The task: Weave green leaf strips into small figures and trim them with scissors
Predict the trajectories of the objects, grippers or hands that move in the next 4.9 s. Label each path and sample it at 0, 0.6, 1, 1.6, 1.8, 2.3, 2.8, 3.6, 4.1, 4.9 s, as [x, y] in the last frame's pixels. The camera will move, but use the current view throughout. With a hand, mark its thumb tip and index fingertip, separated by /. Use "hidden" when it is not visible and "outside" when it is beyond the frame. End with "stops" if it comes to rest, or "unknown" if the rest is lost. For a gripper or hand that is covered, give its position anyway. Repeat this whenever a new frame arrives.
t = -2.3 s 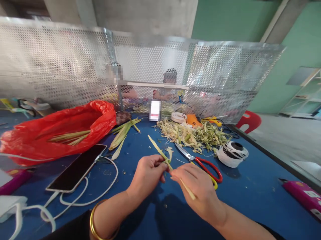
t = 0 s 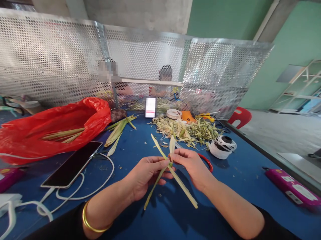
woven green leaf strips: [169, 163] [160, 150] [165, 153] [164, 157] [163, 155] [164, 156] [162, 154] [164, 161] [170, 171] [166, 168]
left hand: [171, 161]/[172, 162] [163, 149]/[161, 152] [170, 155]/[167, 151] [168, 157]/[164, 153] [167, 155]/[164, 155] [167, 156]/[166, 155] [165, 152]/[164, 154] [169, 157]/[171, 159] [179, 170]/[175, 174] [177, 166]/[171, 171]
right hand: [171, 154]/[172, 161] [164, 160]/[162, 165] [164, 160]/[163, 171] [163, 168]/[165, 178] [163, 166]/[162, 174] [164, 166]/[161, 172] [168, 157]/[169, 159] [183, 141]/[173, 151] [171, 156]/[176, 163] [167, 156]/[172, 163]

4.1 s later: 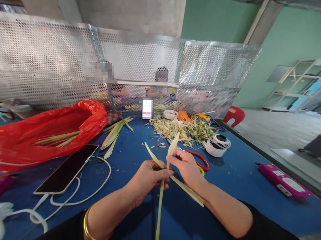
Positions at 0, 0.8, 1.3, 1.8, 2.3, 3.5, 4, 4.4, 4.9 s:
woven green leaf strips: [167, 171] [163, 169] [156, 148] [160, 132] [164, 134] [177, 157] [169, 140] [170, 140] [173, 144]
left hand: [175, 170]/[172, 174] [173, 166]/[168, 172] [162, 142]/[162, 148] [165, 128]/[166, 133] [168, 135]/[167, 133] [185, 156]/[179, 166] [173, 138]/[173, 144] [178, 141]/[176, 149] [177, 145]/[178, 145]
right hand: [167, 157]/[173, 164] [164, 157]/[169, 164] [171, 148]/[168, 151] [161, 142]/[159, 151] [164, 147]/[163, 158] [170, 140]/[174, 147] [172, 142]/[176, 149] [172, 137]/[169, 141] [176, 134]/[172, 136]

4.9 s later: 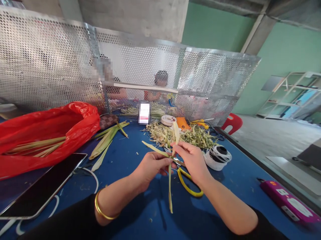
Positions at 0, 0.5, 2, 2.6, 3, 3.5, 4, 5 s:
woven green leaf strips: [171, 157] [164, 149] [174, 171] [163, 157] [162, 152] [159, 150] [162, 151] [164, 151]
left hand: [175, 160]/[177, 158] [167, 149]/[167, 149] [181, 174]/[180, 170] [171, 155]/[170, 161] [168, 150]/[170, 151] [164, 143]/[166, 146] [160, 148]/[165, 141] [164, 149]/[168, 148]
right hand: [174, 146]/[171, 148] [176, 146]/[174, 141] [170, 152]/[174, 157] [170, 159]/[165, 163] [169, 162]/[161, 161] [170, 161]/[163, 161] [163, 158]/[164, 155] [171, 163]/[166, 153]

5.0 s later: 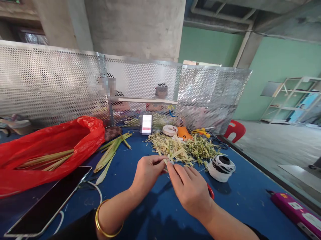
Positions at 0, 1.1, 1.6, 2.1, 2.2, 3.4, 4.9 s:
woven green leaf strips: [167, 162] [165, 162] [165, 160] [169, 163] [169, 163] [159, 157] [162, 156]
left hand: [167, 159]/[171, 159] [167, 156]/[171, 156] [170, 162]/[171, 158] [172, 160]/[173, 158] [172, 159]/[172, 157] [162, 155]/[161, 154] [163, 157]/[163, 156]
right hand: [174, 174]/[168, 164] [172, 173]/[164, 164] [164, 181]/[158, 176] [173, 162]/[173, 166] [172, 164]/[173, 168] [175, 173]/[165, 170] [180, 156]/[175, 158]

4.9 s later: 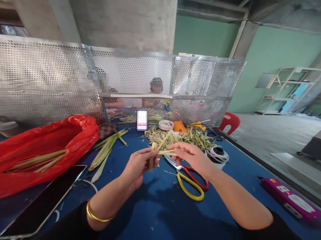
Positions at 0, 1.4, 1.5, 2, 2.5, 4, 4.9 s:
woven green leaf strips: [156, 151] [165, 156] [165, 155] [165, 159] [173, 172] [167, 167] [155, 154]
left hand: [158, 151]/[158, 151] [167, 158]/[164, 157] [166, 159]/[164, 158] [165, 163]/[167, 163] [172, 177]/[177, 179] [175, 168]/[171, 172] [161, 149]/[161, 153]
right hand: [173, 150]/[169, 152] [168, 157]/[168, 162] [167, 157]/[168, 163] [167, 157]/[168, 152] [172, 153]/[173, 159] [173, 150]/[172, 152] [156, 176]/[157, 185]

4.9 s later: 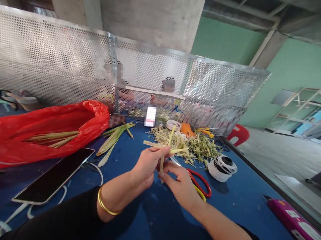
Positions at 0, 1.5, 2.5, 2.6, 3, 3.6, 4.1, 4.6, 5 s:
woven green leaf strips: [165, 151] [168, 150] [171, 154] [171, 153] [172, 155] [176, 170] [178, 170] [178, 171] [169, 161]
left hand: [172, 146]/[169, 150] [177, 154]/[173, 147] [174, 153]/[172, 153] [174, 152]/[172, 154] [175, 156]/[176, 153] [186, 173]/[180, 174] [187, 178]/[185, 172] [187, 178]/[183, 177] [178, 160]/[175, 163]
right hand: [163, 172]/[163, 181] [162, 171]/[160, 178] [176, 161]/[176, 166] [176, 161]/[177, 166] [178, 158]/[175, 159] [178, 154]/[181, 161] [179, 152]/[181, 160] [180, 153]/[183, 161] [177, 157]/[178, 165]

